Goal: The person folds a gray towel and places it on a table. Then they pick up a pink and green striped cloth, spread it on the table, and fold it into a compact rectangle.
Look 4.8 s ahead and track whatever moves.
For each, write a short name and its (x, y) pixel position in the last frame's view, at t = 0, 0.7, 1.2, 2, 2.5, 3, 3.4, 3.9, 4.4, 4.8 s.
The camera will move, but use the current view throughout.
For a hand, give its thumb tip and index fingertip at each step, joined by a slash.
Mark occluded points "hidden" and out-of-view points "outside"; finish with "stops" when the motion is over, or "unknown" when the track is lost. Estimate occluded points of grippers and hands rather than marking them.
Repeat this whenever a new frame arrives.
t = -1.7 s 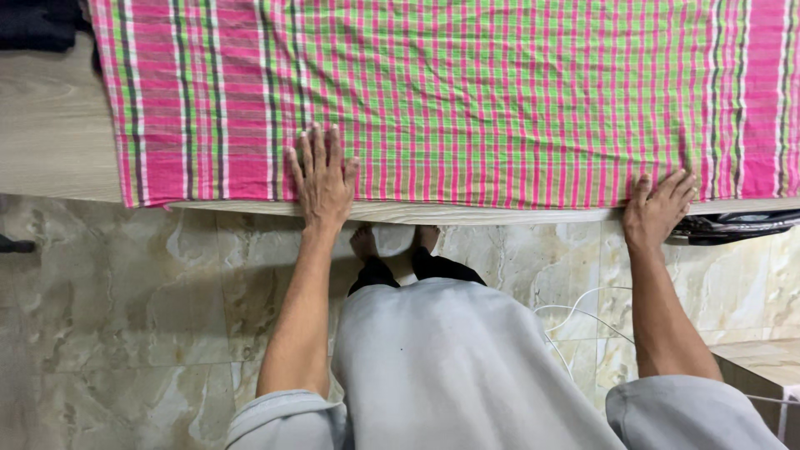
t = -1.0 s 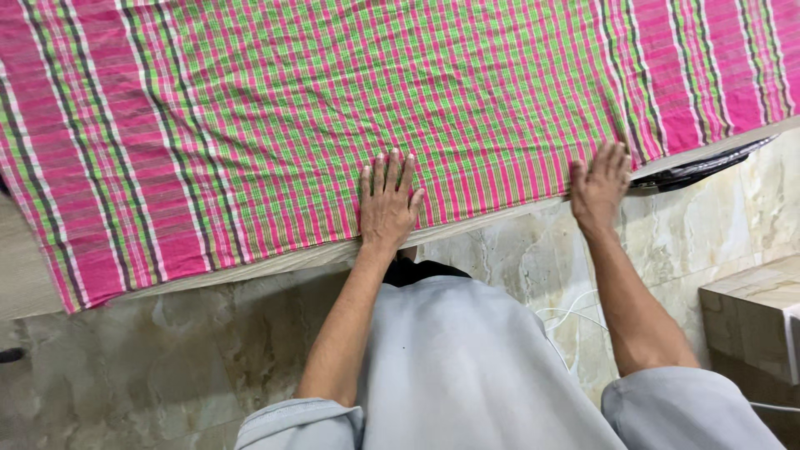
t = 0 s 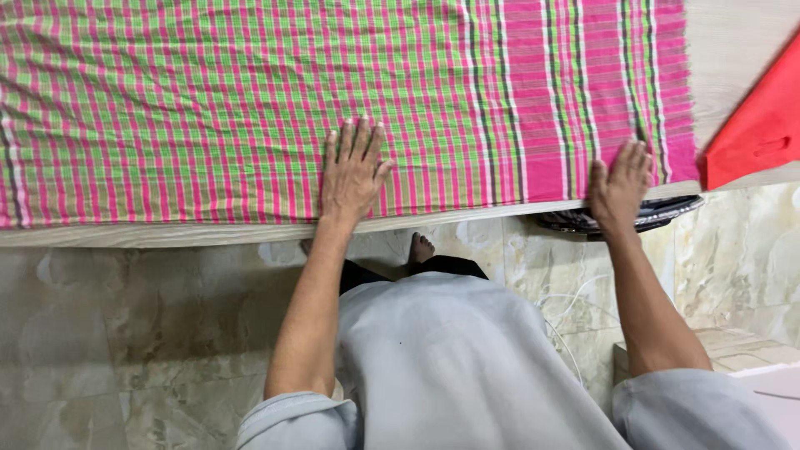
pink and green striped cloth: (244, 100) (253, 110) (249, 103) (248, 116) (248, 116) (279, 109) (284, 108) (278, 99) (277, 110) (280, 100)
left hand: (391, 164)/(376, 125) (458, 191)/(444, 153) (492, 181)/(486, 145) (219, 225)/(180, 231) (173, 228)/(152, 230) (104, 213)/(103, 229) (96, 225)/(86, 233) (92, 226)/(92, 218) (13, 230)/(16, 224) outside/(20, 206)
right hand: (596, 161)/(631, 142) (571, 162)/(598, 130) (520, 169)/(539, 135) (661, 190)/(691, 183) (593, 191)/(618, 190) (524, 189)/(531, 202) (527, 198)/(527, 201) (533, 193)/(522, 187) (542, 185)/(520, 168) (547, 190)/(527, 167)

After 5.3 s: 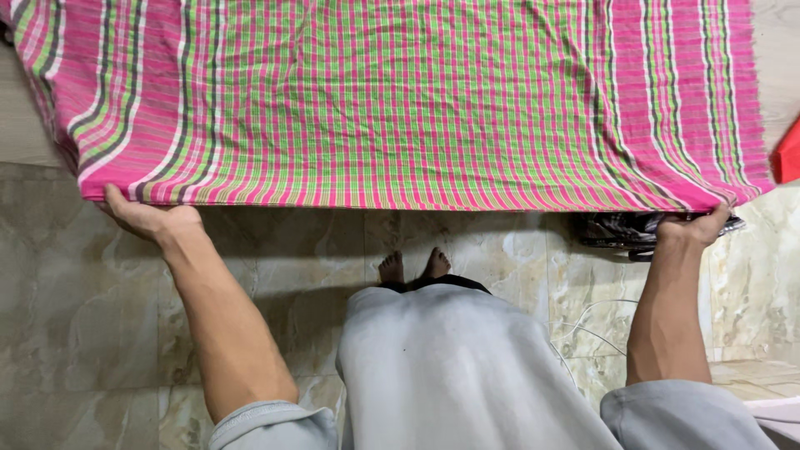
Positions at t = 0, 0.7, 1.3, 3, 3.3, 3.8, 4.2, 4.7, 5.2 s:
pink and green striped cloth: (406, 98) (407, 93) (406, 100) (420, 132) (415, 115) (435, 108) (427, 109) (413, 104) (417, 93)
left hand: (99, 187)/(96, 178) (136, 162)/(136, 160) (104, 189)/(112, 179) (255, 12)/outside (318, 86)/(288, 67) (326, 106)/(298, 83) (328, 106)/(299, 83) (535, 83)/(540, 63) (658, 90)/(663, 76)
right hand: (732, 190)/(718, 166) (642, 182)/(643, 186) (714, 194)/(698, 181) unknown

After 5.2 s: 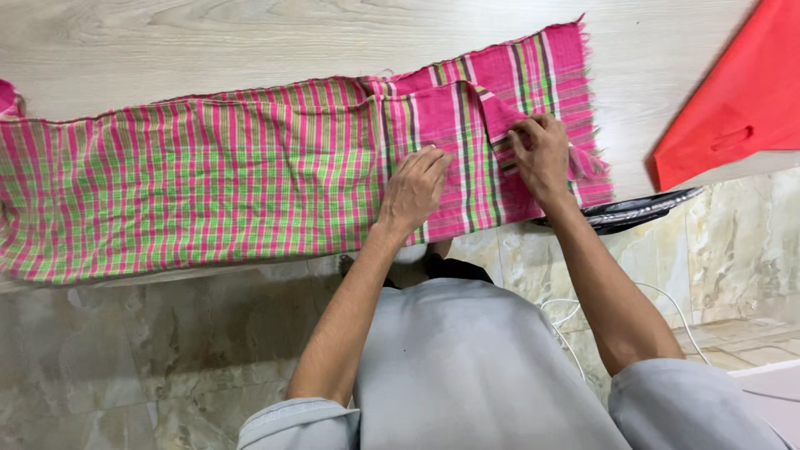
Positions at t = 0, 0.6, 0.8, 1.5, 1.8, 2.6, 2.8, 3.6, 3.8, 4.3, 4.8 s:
pink and green striped cloth: (200, 177) (209, 176) (220, 179) (217, 181) (217, 178) (190, 187) (187, 193) (196, 180) (185, 177) (193, 172) (192, 171)
left hand: (443, 171)/(449, 155) (466, 146)/(469, 125) (466, 143)/(477, 111) (480, 136)/(479, 100) (487, 142)/(476, 104) (337, 177)/(307, 158) (303, 203)/(266, 190) (393, 182)/(373, 155) (390, 138)/(389, 113) (387, 110)/(381, 97) (378, 95)/(368, 94)
right hand: (506, 136)/(516, 121) (509, 127)/(517, 104) (497, 142)/(503, 121) (554, 100)/(560, 100) (591, 49)/(595, 47) (525, 123)/(543, 79) (522, 127)/(542, 85) (601, 84)/(610, 58) (600, 94)/(611, 82) (639, 73)/(640, 73) (662, 46)/(655, 55)

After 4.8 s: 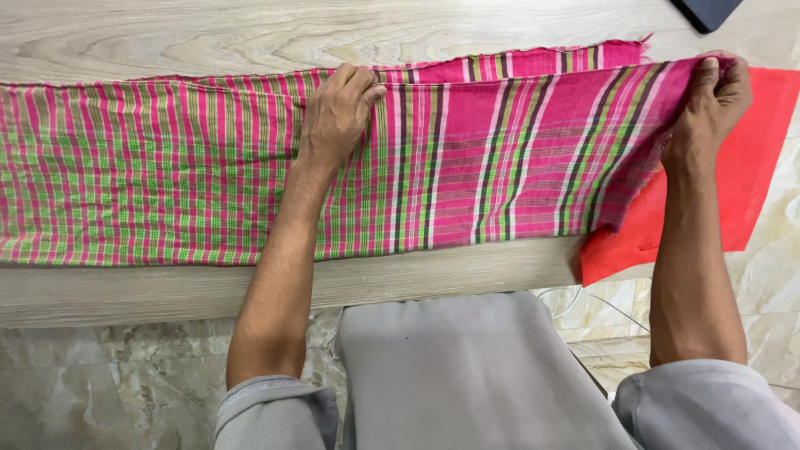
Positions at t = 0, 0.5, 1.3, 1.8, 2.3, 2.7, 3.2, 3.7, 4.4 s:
pink and green striped cloth: (169, 170) (175, 167) (181, 169) (189, 163) (186, 169) (185, 170) (182, 173) (174, 173) (171, 172)
left hand: (381, 91)/(371, 88) (371, 87)/(356, 79) (344, 77)/(327, 75) (337, 55)/(321, 53) (417, 160)/(413, 126) (402, 190)/(386, 147) (406, 171)/(395, 134) (369, 132)/(345, 86) (281, 105)/(264, 64)
right hand: (706, 59)/(696, 69) (685, 63)/(674, 76) (670, 55)/(656, 71) (712, 47)/(697, 65) (587, 159)/(617, 129) (586, 202)/(627, 172) (528, 151)/(561, 115) (597, 102)/(641, 71) (599, 101)/(637, 68)

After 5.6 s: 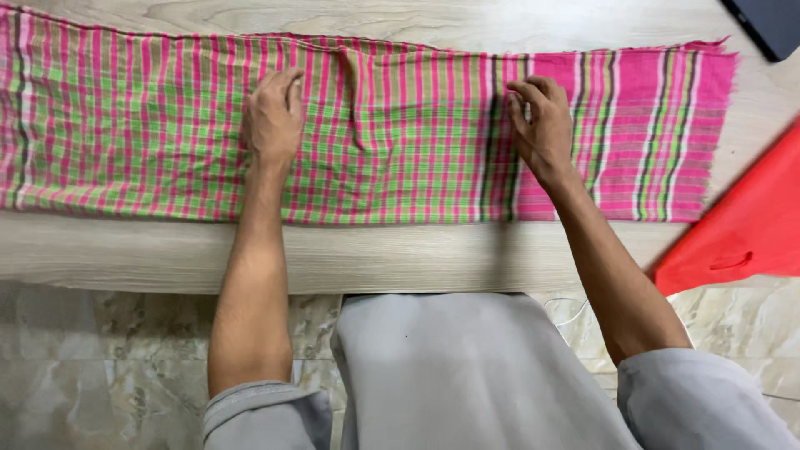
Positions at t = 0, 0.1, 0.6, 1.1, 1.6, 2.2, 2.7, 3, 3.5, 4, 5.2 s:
pink and green striped cloth: (262, 130) (262, 130) (263, 135) (264, 135) (260, 131) (232, 130) (261, 130) (266, 129) (254, 122) (266, 122) (268, 122)
left hand: (295, 86)/(298, 73) (303, 72)/(307, 58) (347, 72)/(354, 55) (335, 65)/(333, 49) (311, 45)/(303, 17) (304, 161)/(262, 126) (272, 54)/(273, 29) (277, 43)/(274, 38) (311, 70)/(311, 41) (284, 84)/(260, 40) (305, 101)/(280, 53)
right hand: (514, 99)/(512, 88) (485, 90)/(481, 80) (429, 65)/(426, 51) (428, 69)/(433, 66) (432, 57)/(442, 52) (407, 46)/(410, 43) (438, 57)/(447, 53) (447, 55)/(454, 55) (465, 57)/(475, 36) (490, 89)/(528, 57) (524, 83)/(568, 54)

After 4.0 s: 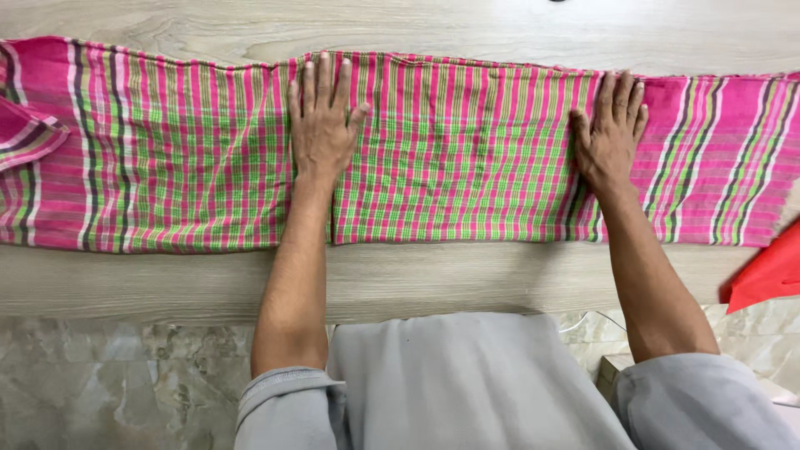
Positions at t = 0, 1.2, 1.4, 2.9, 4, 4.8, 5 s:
left hand: (365, 106)/(341, 62) (387, 122)/(365, 76) (388, 122)/(366, 75) (365, 103)/(344, 63) (366, 102)/(345, 61) (396, 117)/(378, 77) (402, 126)/(383, 85)
right hand: (576, 107)/(614, 72) (610, 100)/(654, 67) (631, 86)/(651, 63) (691, 102)/(726, 84) (725, 90)/(768, 62) (677, 107)/(709, 87) (670, 112)/(707, 93)

